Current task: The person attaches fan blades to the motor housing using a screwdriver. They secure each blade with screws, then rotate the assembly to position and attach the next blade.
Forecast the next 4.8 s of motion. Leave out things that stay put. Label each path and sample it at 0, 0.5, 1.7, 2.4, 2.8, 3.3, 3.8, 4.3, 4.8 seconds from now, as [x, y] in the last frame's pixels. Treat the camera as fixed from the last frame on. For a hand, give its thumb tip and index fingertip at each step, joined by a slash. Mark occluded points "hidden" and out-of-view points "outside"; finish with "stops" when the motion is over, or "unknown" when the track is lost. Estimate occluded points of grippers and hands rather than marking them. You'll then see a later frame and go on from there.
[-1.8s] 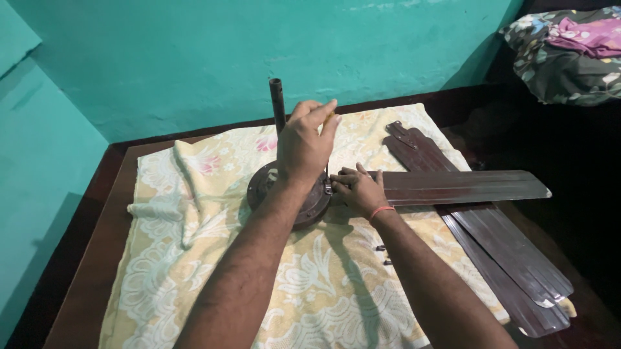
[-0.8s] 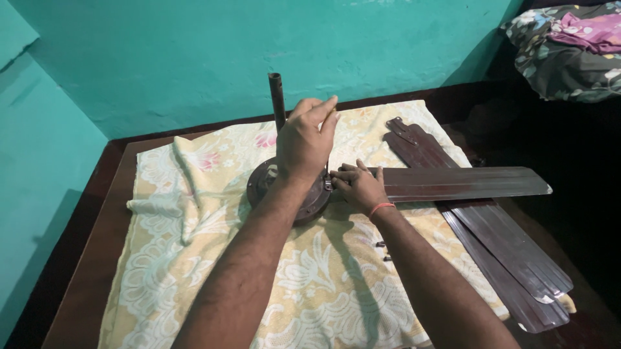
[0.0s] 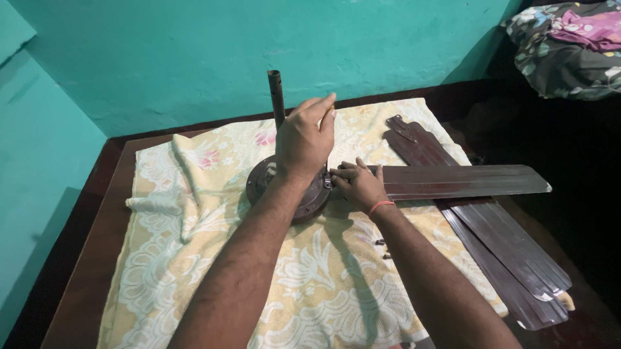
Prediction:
dark brown fan blade: [444, 181] [445, 181] [441, 181] [441, 182] [442, 175] [449, 168] stops
right hand: [334, 180]/[330, 173] [334, 180]/[331, 173] [376, 185]/[377, 173] [375, 180]/[369, 179] [362, 177]/[363, 175] [363, 175]/[364, 178] stops

